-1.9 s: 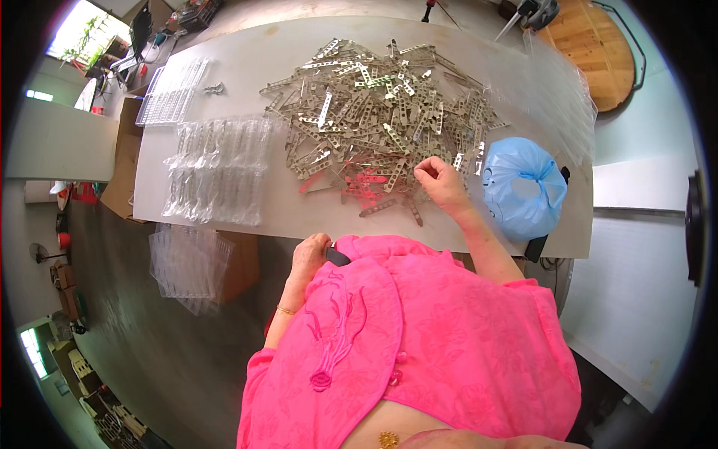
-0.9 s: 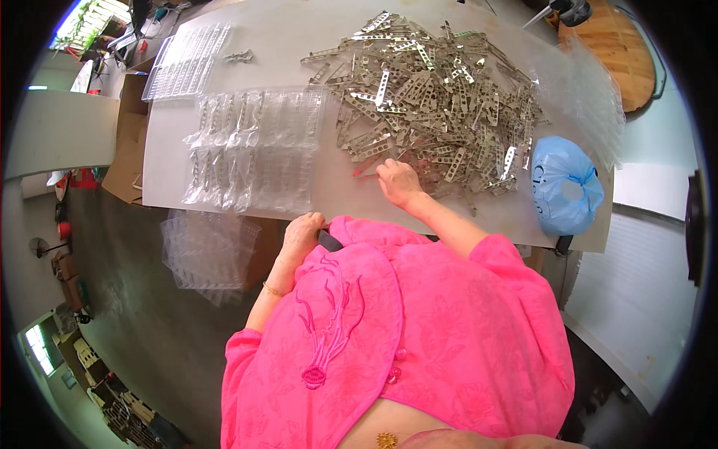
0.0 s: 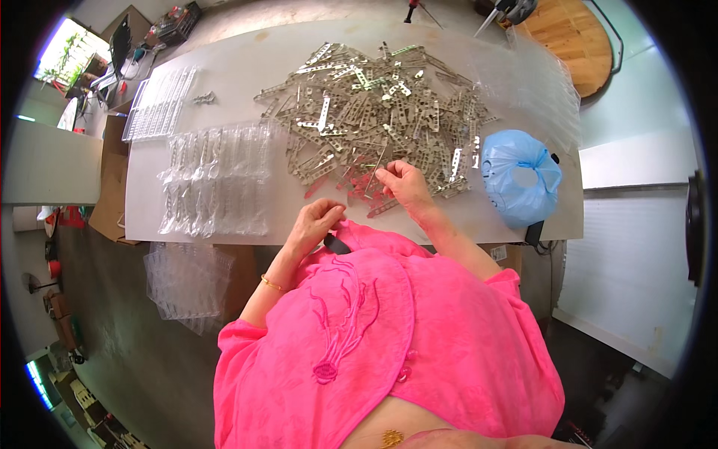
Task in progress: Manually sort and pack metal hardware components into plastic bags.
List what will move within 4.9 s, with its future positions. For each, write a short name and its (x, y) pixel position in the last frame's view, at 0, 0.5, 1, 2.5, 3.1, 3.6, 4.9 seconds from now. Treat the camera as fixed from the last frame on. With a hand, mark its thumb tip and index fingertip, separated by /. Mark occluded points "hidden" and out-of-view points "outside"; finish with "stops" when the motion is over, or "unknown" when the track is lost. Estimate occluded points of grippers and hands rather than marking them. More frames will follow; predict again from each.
perforated metal strip: (375, 173) (408, 204) (382, 192) (391, 190) (365, 208) (339, 206) (387, 197)
perforated metal strip: hidden hidden hidden hidden (422, 209) (421, 203) (422, 189)
left hand: (342, 210)/(344, 211) (407, 204)/(407, 207) (378, 207)/(379, 209) (396, 210)/(390, 206) (376, 217)/(372, 213) (347, 216)/(345, 211) (397, 204)/(397, 209)
right hand: (380, 172)/(383, 176) (411, 194)/(413, 198) (394, 174)/(388, 167) (396, 189)/(388, 181) (429, 209)/(432, 205) (421, 213)/(425, 211) (420, 196)/(415, 186)

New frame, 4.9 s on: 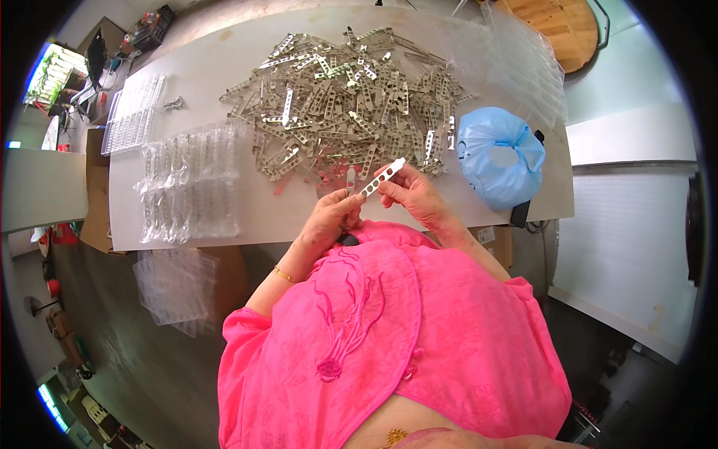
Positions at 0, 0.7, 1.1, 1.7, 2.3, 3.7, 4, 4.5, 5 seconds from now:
perforated metal strip: (350, 189) (357, 189) (332, 190) (322, 188) (351, 177) (314, 189) (310, 187) (322, 189) (348, 191)
perforated metal strip: (381, 178) (386, 179) (359, 183) (342, 196) (374, 181) (343, 190) (337, 192) (347, 188) (393, 179)
left hand: (361, 195)/(362, 200) (365, 199)/(369, 202) (339, 202)/(341, 204) (331, 202)/(331, 201) (366, 190)/(362, 191) (311, 183)/(317, 185) (305, 182)/(310, 184) (318, 181)/(323, 183) (346, 182)/(353, 182)
right hand: (383, 185)/(379, 175) (390, 183)/(383, 179) (362, 187)/(357, 182) (354, 192)/(347, 186) (383, 179)/(375, 174) (346, 188)/(349, 187) (338, 192)/(341, 190) (350, 188)/(349, 185) (391, 176)/(389, 180)

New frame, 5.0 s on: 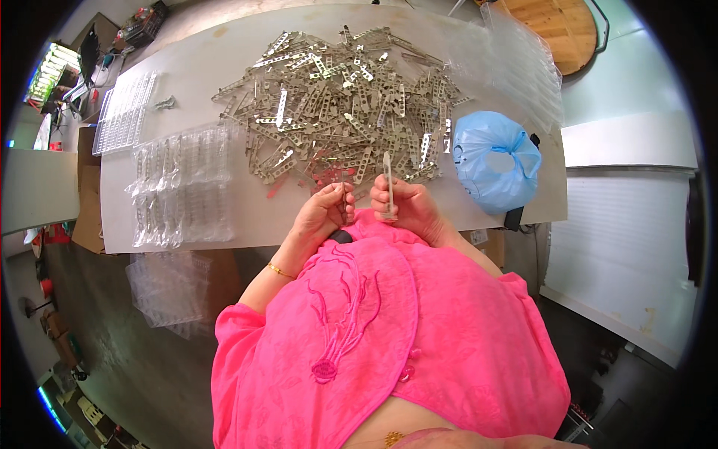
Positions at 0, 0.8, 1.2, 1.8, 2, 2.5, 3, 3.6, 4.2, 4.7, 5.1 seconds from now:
perforated metal strip: (343, 196) (347, 194) (321, 195) (313, 197) (319, 196) (345, 192) (355, 190) (327, 194) (314, 202) (334, 203) (358, 195)
perforated metal strip: (389, 186) (368, 192) (335, 195) (321, 199) (326, 197) (355, 191) (365, 189) (340, 193) (319, 205) (345, 203) (372, 194)
left hand: (342, 187)/(348, 187) (341, 186)/(345, 185) (317, 189)/(322, 190) (309, 191)/(313, 192) (315, 189)/(318, 190) (342, 184)/(347, 187) (352, 182)/(357, 184) (324, 186)/(329, 188) (307, 192)/(315, 193) (326, 194)/(333, 191) (356, 198)/(356, 186)
right hand: (388, 183)/(385, 187) (371, 184)/(369, 187) (336, 192)/(337, 195) (322, 195)/(325, 200) (328, 193)/(331, 198) (356, 188)/(360, 193) (365, 186)/(371, 190) (340, 191)/(344, 196) (323, 202)/(323, 198) (338, 204)/(343, 206) (373, 199)/(378, 201)

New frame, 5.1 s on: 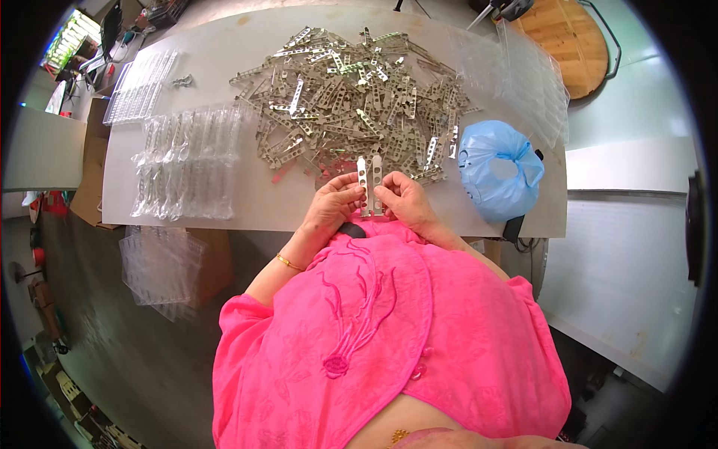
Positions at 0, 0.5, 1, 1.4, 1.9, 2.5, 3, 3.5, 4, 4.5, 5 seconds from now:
perforated metal strip: (363, 185) (363, 186) (341, 183) (325, 180) (338, 178) (363, 180) (349, 175) (317, 175) (302, 175) (317, 180) (354, 184)
perforated metal strip: (377, 184) (373, 186) (349, 183) (333, 180) (346, 179) (378, 177) (373, 176) (336, 170) (321, 172) (345, 175) (372, 179)
left hand: (361, 187)/(361, 177) (362, 187)/(361, 177) (338, 182)/(341, 174) (323, 181)/(327, 173) (335, 179)/(338, 171) (360, 173)/(357, 174) (354, 176)/(350, 174) (320, 177)/(316, 173) (302, 180)/(301, 175) (320, 174)/(320, 176) (354, 179)/(355, 172)
right hand: (378, 189)/(382, 192) (375, 190)/(377, 191) (350, 187)/(354, 190) (336, 186)/(340, 190) (346, 184)/(351, 187) (381, 177)/(382, 180) (377, 175)/(375, 179) (344, 172)/(342, 178) (329, 176)/(327, 180) (352, 177)/(350, 181) (377, 182)/(376, 185)

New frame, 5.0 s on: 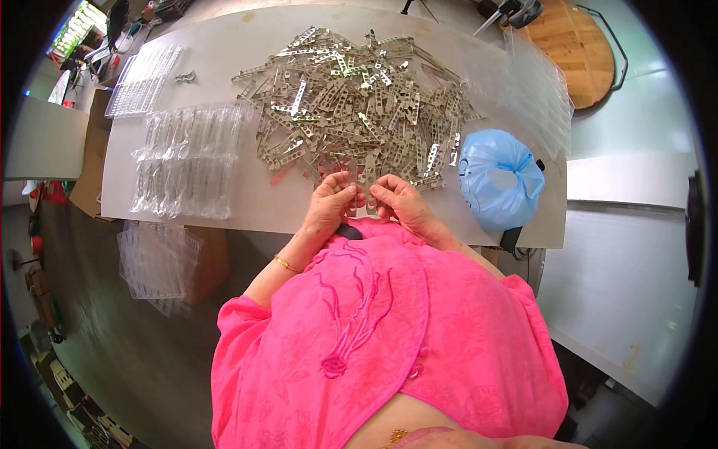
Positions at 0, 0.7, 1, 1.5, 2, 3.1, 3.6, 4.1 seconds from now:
perforated metal strip: (352, 189) (339, 191) (321, 187) (326, 182) (330, 177) hidden hidden hidden
perforated metal strip: (371, 185) (346, 188) (327, 183) (334, 178) (339, 174) hidden hidden hidden
left hand: (353, 184)/(354, 177) (340, 184)/(344, 178) (321, 182)/(325, 177) (315, 187)/(319, 186) (329, 188)/(331, 176) (346, 187)/(347, 182) (325, 194)/(325, 185) (325, 199)/(328, 194)
right hand: (376, 188)/(375, 191) (345, 192)/(347, 196) (334, 183)/(336, 179) (322, 176)/(319, 173) (355, 161)/(352, 157) (357, 173)/(358, 169) (329, 179)/(333, 174) (329, 189)/(332, 188)

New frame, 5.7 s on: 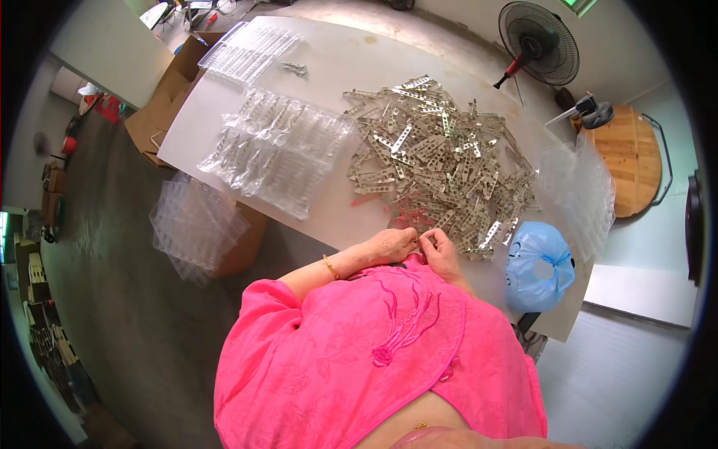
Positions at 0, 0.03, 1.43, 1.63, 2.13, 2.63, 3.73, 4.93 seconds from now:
perforated metal strip: hidden hidden (414, 241) (425, 242) hidden hidden hidden (431, 234)
perforated metal strip: hidden hidden (421, 247) (430, 246) hidden hidden hidden (435, 238)
left hand: (418, 246)/(411, 242) (415, 245)/(409, 242) (414, 249)/(408, 245) (423, 251)/(417, 248) (422, 251)/(416, 248) (423, 244)/(417, 239) (418, 241)/(417, 237) (434, 238)/(429, 242)
right hand: (423, 238)/(423, 239) (421, 237)/(421, 239) (484, 246)/(482, 246) (532, 263)/(532, 259) (526, 253)/(529, 251) (514, 252)/(517, 249) (523, 263)/(528, 258) (553, 276)/(553, 272)

